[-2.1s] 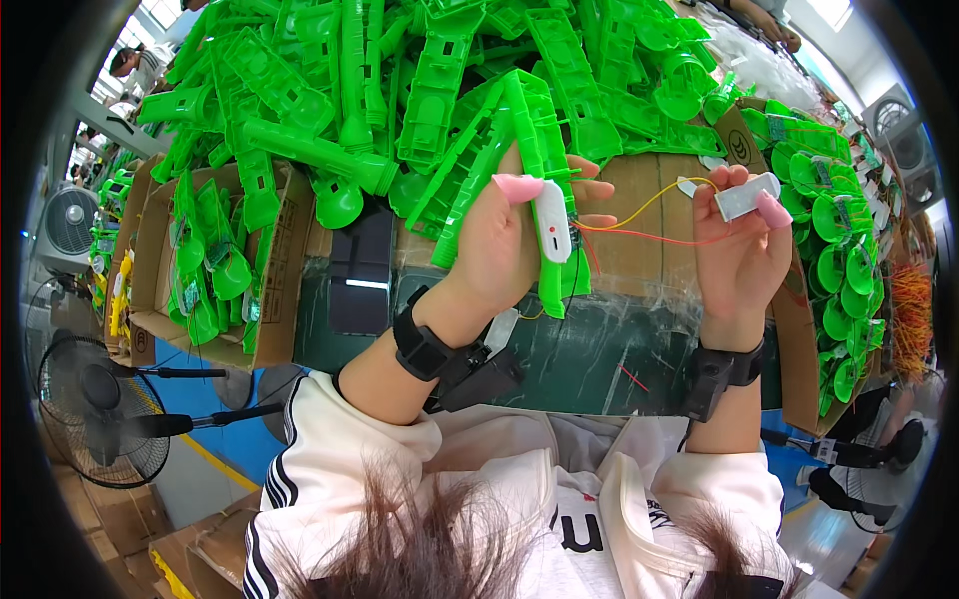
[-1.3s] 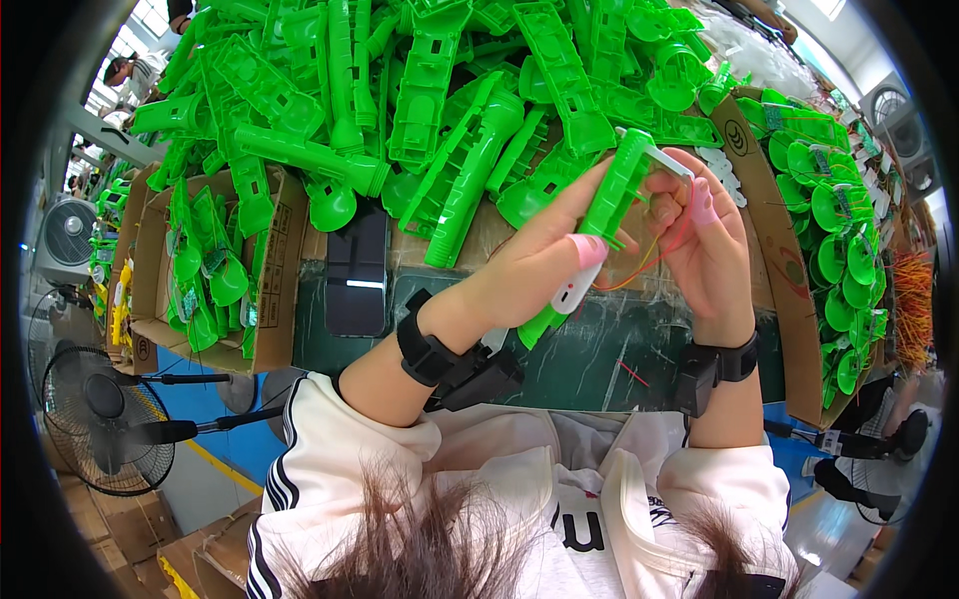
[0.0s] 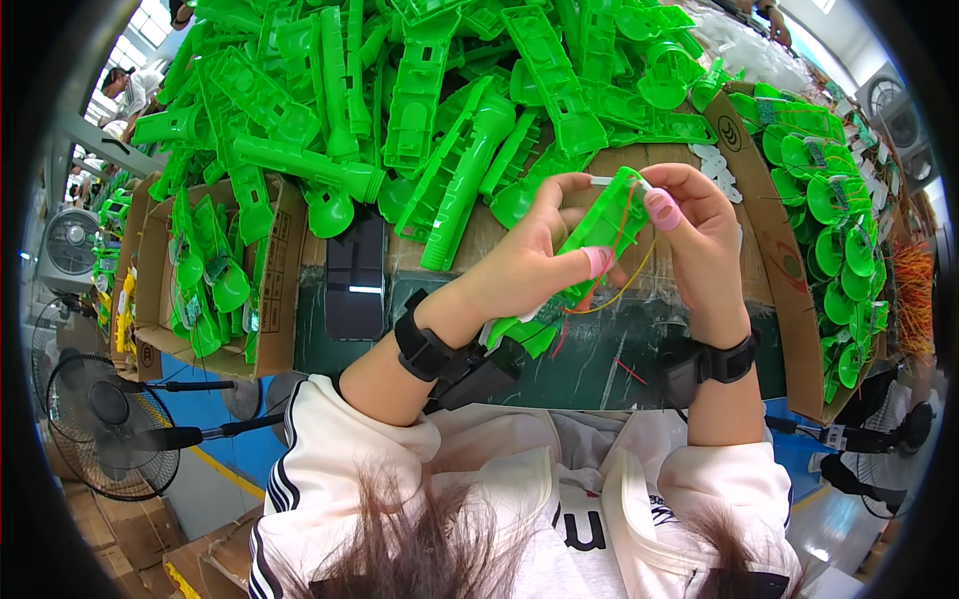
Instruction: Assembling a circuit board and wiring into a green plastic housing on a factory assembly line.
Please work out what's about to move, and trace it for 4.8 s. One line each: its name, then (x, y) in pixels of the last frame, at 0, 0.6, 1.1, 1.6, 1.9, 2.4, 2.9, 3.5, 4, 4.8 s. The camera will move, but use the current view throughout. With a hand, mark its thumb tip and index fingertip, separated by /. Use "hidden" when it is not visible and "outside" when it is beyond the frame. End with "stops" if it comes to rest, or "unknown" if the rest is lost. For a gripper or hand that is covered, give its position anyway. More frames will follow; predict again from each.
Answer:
green plastic housing with white switch plate and wiring: (587, 255) (609, 241) (610, 245) (611, 241) (611, 243) (613, 239) (408, 227) (259, 304) stops
left hand: (608, 259)/(593, 194) (621, 251)/(627, 220) (623, 258)/(613, 219) (628, 262)/(616, 228) (624, 251)/(619, 231) (625, 252)/(631, 222) (388, 269)/(399, 176) (215, 168)/(231, 190) (552, 149)/(545, 178) (540, 148)/(534, 181)
right hand: (653, 191)/(648, 176) (670, 172)/(668, 165) (667, 187)/(661, 168) (676, 180)/(674, 164) (671, 180)/(672, 164) (684, 171)/(670, 159) (701, 167)/(681, 188) (688, 163)/(667, 195) (641, 198)/(639, 188) unknown

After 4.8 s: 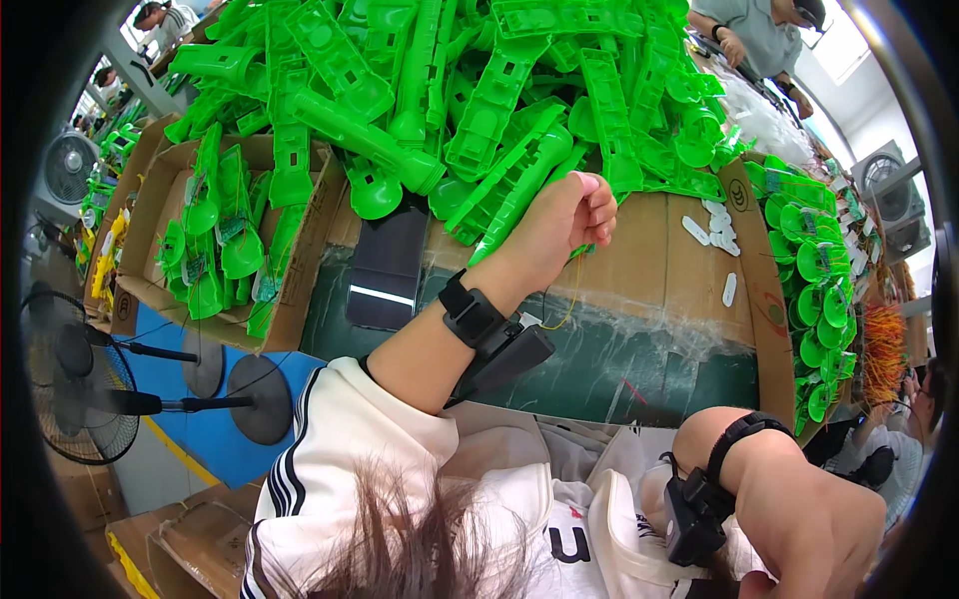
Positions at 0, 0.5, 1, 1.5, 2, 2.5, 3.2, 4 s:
green plastic housing: (289, 150) (289, 150) (289, 150) (276, 173) (336, 18) (616, 224) (579, 182) (581, 184)
left hand: (595, 179)/(583, 207) (603, 176)/(595, 205) (607, 180)/(620, 196) (595, 182)/(618, 185) (604, 171)/(622, 173) (601, 164)/(656, 203) (539, 163)/(608, 140) (559, 162)/(599, 130)

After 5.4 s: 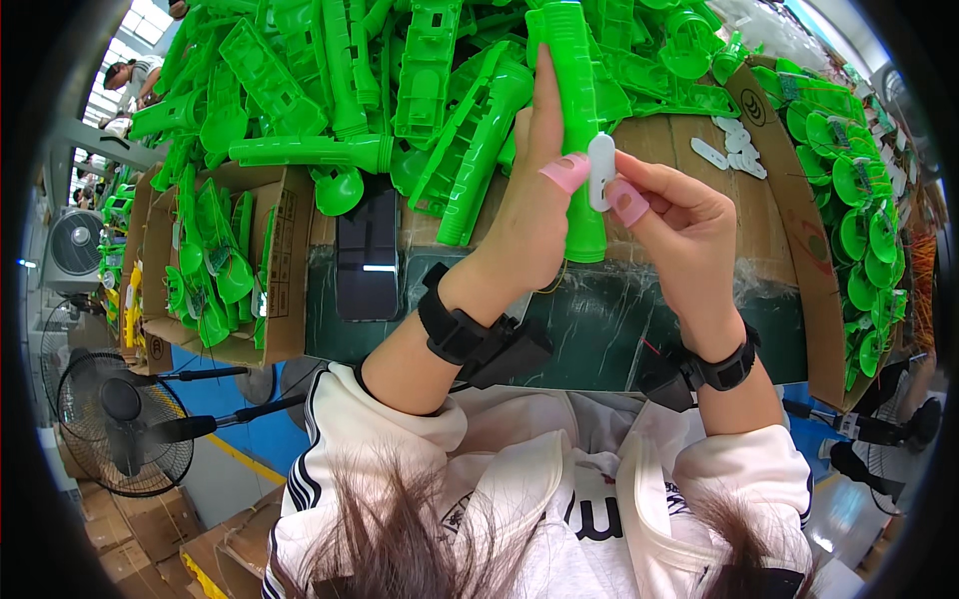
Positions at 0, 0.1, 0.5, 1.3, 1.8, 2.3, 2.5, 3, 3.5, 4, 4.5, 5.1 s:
green plastic housing: (572, 132) (570, 133) (473, 105) (514, 107) (549, 130) (580, 133) (575, 131) (545, 121) (531, 118) (529, 121) (523, 121) (558, 141)
white oval switch plate: (601, 171) (594, 172) (475, 117) (506, 120) (559, 164) (578, 184) (577, 183) (567, 200) (556, 184) (552, 175) (555, 181) (585, 168)
small circuit board with wires and white end plate: hidden hidden (575, 190) (592, 192) (600, 148) (623, 172) (655, 152) (649, 173) (645, 167) (642, 161) (641, 162) (651, 148)
left hand: (578, 166)/(541, 60) (579, 164)/(535, 60) (428, 97)/(454, 30) (556, 108)/(540, 76) (618, 175)/(585, 122) (630, 198)/(618, 142) (638, 195)/(621, 138) (626, 200)/(600, 131) (622, 188)/(591, 133) (615, 178)/(582, 127) (610, 176)/(575, 128) (529, 119)/(581, 104)
right hand: (615, 197)/(611, 157) (611, 200)/(608, 157) (621, 174)/(615, 188) (600, 182)/(600, 193) (633, 188)/(632, 168) (623, 211)/(636, 156) (655, 176)/(657, 138) (657, 181)/(644, 154) (655, 178)/(643, 153) (658, 169)/(643, 153) (654, 164)/(648, 155) (670, 153)/(655, 144)

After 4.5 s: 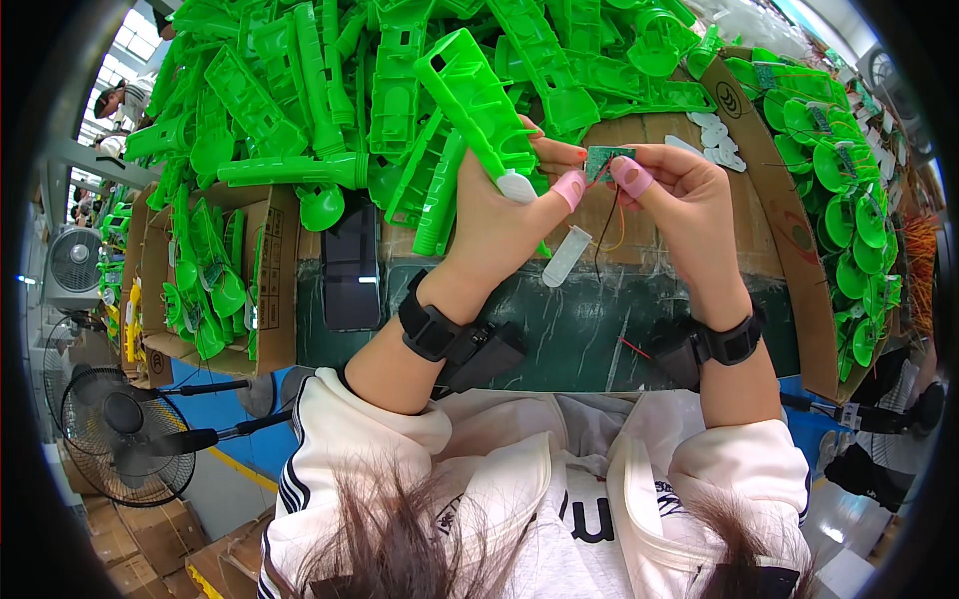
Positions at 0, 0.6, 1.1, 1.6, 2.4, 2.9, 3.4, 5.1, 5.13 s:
green plastic housing: (489, 132) (522, 150) (551, 145) (582, 115) (576, 117) (581, 116) (503, 94) (598, 115) (601, 114)
white oval switch plate: (517, 189) (543, 174) (549, 165) (564, 149) (558, 150) (563, 149) (516, 170) (573, 154) (573, 154)
small circuit board with wires and white end plate: (608, 163) (617, 149) (595, 185) (595, 172) (591, 174) (600, 170) (605, 161) (599, 174) (600, 172)
left hand: (577, 180)/(541, 135) (490, 130)/(546, 111) (535, 152)/(568, 116) (544, 142)/(551, 91) (537, 150)/(551, 88) (540, 153)/(550, 95) (594, 188)/(543, 114) (554, 154)/(556, 96) (552, 156)/(555, 99)
right hand: (621, 165)/(617, 157) (635, 153)/(623, 145) (617, 182)/(599, 167) (617, 173)/(604, 168) (612, 176)/(597, 171) (623, 168)/(607, 166) (635, 159)/(615, 166) (624, 173)/(602, 172) (625, 171)/(603, 170)

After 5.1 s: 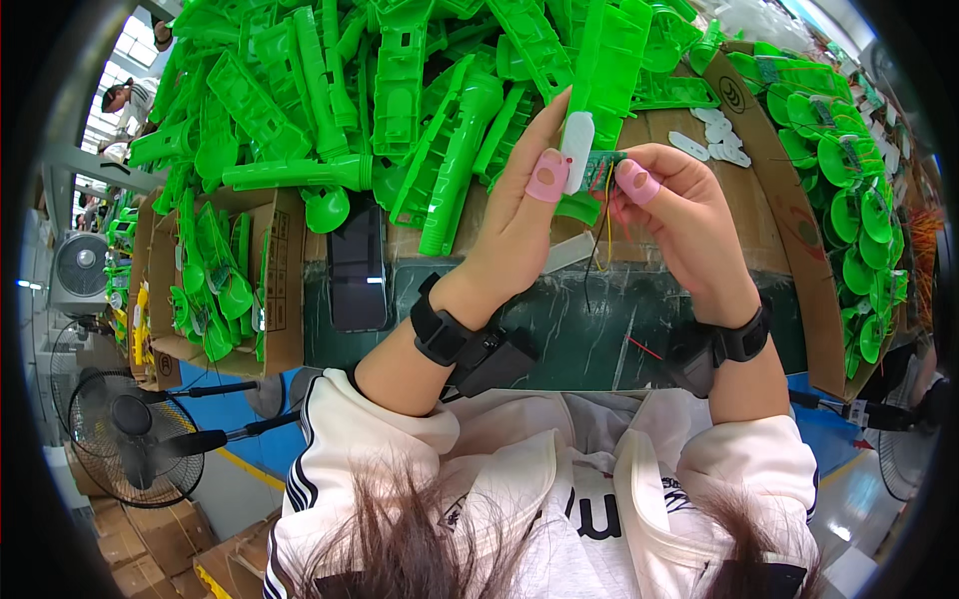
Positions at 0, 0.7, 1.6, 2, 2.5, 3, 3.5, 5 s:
green plastic housing: (602, 112) (592, 118) (593, 116) (583, 119) (566, 126) (588, 142) (566, 130) (551, 124)
white oval switch plate: (575, 153) (561, 151) (567, 154) (561, 154) (576, 157) (603, 160) (582, 146) (534, 145)
small circuit board with wires and white end plate: (602, 171) (591, 173) (595, 173) (608, 167) (602, 197) (618, 180) (618, 184) (620, 170)
left hand: (554, 155)/(557, 98) (533, 151)/(566, 98) (542, 139)/(565, 100) (533, 139)/(598, 141) (541, 142)/(578, 138) (569, 147)/(606, 159) (565, 150)/(584, 136) (555, 161)/(537, 100)
right hand: (627, 169)/(605, 168) (619, 170)/(605, 176) (618, 166)/(604, 176) (638, 157)/(618, 166) (631, 186)/(608, 176) (646, 175)/(629, 166) (649, 178)/(624, 163) (645, 166)/(627, 160)

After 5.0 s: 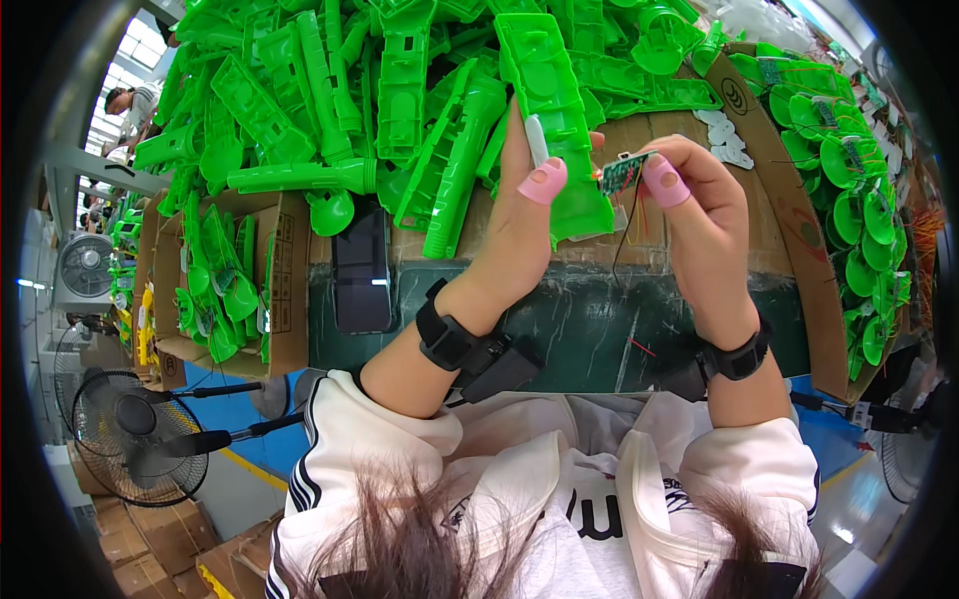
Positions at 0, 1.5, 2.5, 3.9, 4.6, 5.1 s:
green plastic housing: (554, 127) (597, 132) (586, 120) (579, 121) (573, 127) (640, 125)
white oval switch plate: (538, 148) (567, 160) (552, 169) (556, 176) (542, 181) (591, 166)
small circuit board with wires and white end plate: (623, 174) (594, 182) (584, 184) (586, 190) (572, 196) (608, 180)
left hand: (558, 165)/(540, 103) (568, 170)/(555, 98) (598, 187)/(585, 122) (597, 184)/(565, 110) (589, 181)/(560, 114) (603, 199)/(595, 133)
right hand: (649, 169)/(631, 163) (619, 178)/(611, 188) (621, 177)/(604, 165) (619, 181)/(588, 173) (603, 194)/(583, 170) (628, 172)/(608, 138)

